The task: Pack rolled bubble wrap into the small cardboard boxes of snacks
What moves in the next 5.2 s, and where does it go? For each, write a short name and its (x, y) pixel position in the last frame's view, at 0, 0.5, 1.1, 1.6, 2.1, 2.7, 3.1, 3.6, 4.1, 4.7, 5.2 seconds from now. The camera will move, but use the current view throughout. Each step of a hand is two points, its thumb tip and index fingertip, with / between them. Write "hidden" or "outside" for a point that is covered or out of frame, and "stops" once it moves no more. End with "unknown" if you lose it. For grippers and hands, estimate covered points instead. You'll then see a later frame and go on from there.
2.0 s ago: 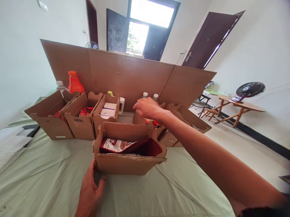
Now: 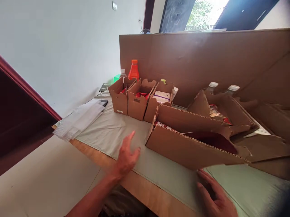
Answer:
long bubble wrap strip: (84, 119) (84, 113) (93, 113) (145, 171) (136, 162) (131, 161) (132, 156) (133, 156) (132, 156) (132, 154) (132, 153)
left hand: (137, 146)/(135, 131) (80, 119)/(78, 115) (87, 120)/(87, 121) (141, 169)/(141, 160) (122, 171)/(128, 169) (107, 190)/(117, 163) (120, 169)/(120, 153) (118, 172)/(121, 156) (121, 181)/(126, 174) (122, 168)/(124, 160) (123, 165)/(127, 160)

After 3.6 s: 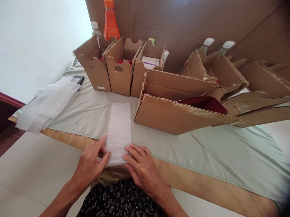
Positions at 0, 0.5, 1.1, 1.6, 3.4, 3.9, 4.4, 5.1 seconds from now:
cardboard box with maroon snack bag: (181, 105) (181, 105) (181, 105) (181, 105) (181, 105) (181, 105) (178, 112) (175, 113)
long bubble wrap strip: (119, 134) (118, 136) (118, 134) (118, 133) (119, 153) (170, 135) (266, 102) (172, 113)
left hand: (107, 151)/(108, 136) (111, 160)/(115, 152) (111, 148)/(112, 140) (112, 144)/(115, 139) (116, 156)/(121, 147) (162, 169)/(162, 138) (150, 117)/(162, 117) (147, 119)/(159, 120)
right hand: (128, 162)/(121, 157) (128, 157)/(122, 154) (129, 158)/(122, 152) (131, 149)/(127, 139) (127, 168)/(124, 156) unknown

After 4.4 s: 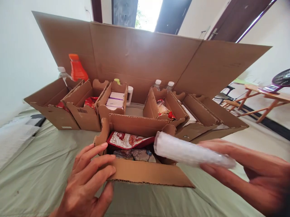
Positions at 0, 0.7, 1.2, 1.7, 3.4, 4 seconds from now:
cardboard box with maroon snack bag: (140, 154) (137, 155) (137, 155) (137, 157) (156, 193) (153, 161)
long bubble wrap strip: (190, 152) (138, 153) (135, 152) (132, 152) (132, 108) (132, 108)
left hand: (106, 173)/(118, 173) (105, 175)/(115, 177) (106, 175)/(115, 177) (105, 176)/(115, 177) (109, 192)/(109, 169) (123, 146)/(118, 129)
right hand: (207, 160)/(198, 150) (155, 152)/(154, 157) unknown

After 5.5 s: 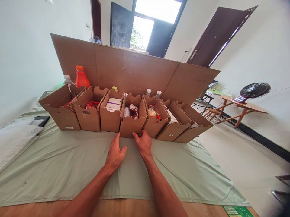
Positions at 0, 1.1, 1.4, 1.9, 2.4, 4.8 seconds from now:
cardboard box with white and purple packs: (112, 112) (112, 112) (111, 111) (111, 130) (140, 171) (146, 139)
left hand: (125, 146)/(120, 133) (122, 143)/(118, 133) (114, 139)/(115, 135) (84, 155)/(80, 147) (107, 179)/(101, 163) outside
right hand: (136, 133)/(138, 134) (127, 135)/(123, 127) (117, 117)/(116, 108) (120, 144)/(117, 147) (190, 174)/(186, 160) outside/(135, 193)

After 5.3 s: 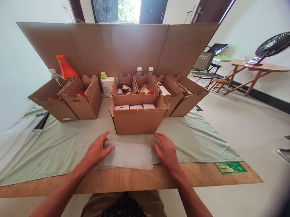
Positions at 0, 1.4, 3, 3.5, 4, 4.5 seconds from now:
cardboard box with white and purple packs: (138, 115) (138, 115) (138, 115) (140, 114) (139, 96) (107, 131)
bubble wrap sheet: (127, 156) (128, 156) (141, 107) (103, 85) stops
left hand: (111, 145)/(109, 134) (109, 151)/(109, 143) (124, 106)/(123, 111) (122, 121)/(115, 108) (115, 115)/(101, 94) (92, 152)/(78, 138)
right hand: (155, 143)/(152, 137) (152, 152)/(151, 148) (159, 98)/(160, 100) (159, 118)/(159, 109) (167, 111)/(169, 101) (129, 130)/(132, 110)

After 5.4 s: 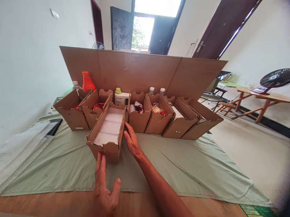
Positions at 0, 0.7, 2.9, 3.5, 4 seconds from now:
cardboard box with white and purple packs: (109, 133) (119, 112) (119, 104) stops
cardboard box with red snack packets: (97, 108) (97, 108) (136, 132) (148, 131) (148, 131)
bubble wrap sheet: (23, 148) (23, 148) (23, 148) (13, 148) (18, 150)
left hand: (115, 174)/(103, 156) (127, 137)/(121, 122) (122, 149)/(115, 135) (23, 157)/(21, 152) (15, 155)/(9, 155)
right hand: (124, 131)/(123, 122) (130, 140)/(128, 134) (154, 148)/(153, 141) (154, 156)/(154, 149) (155, 155)/(155, 148)

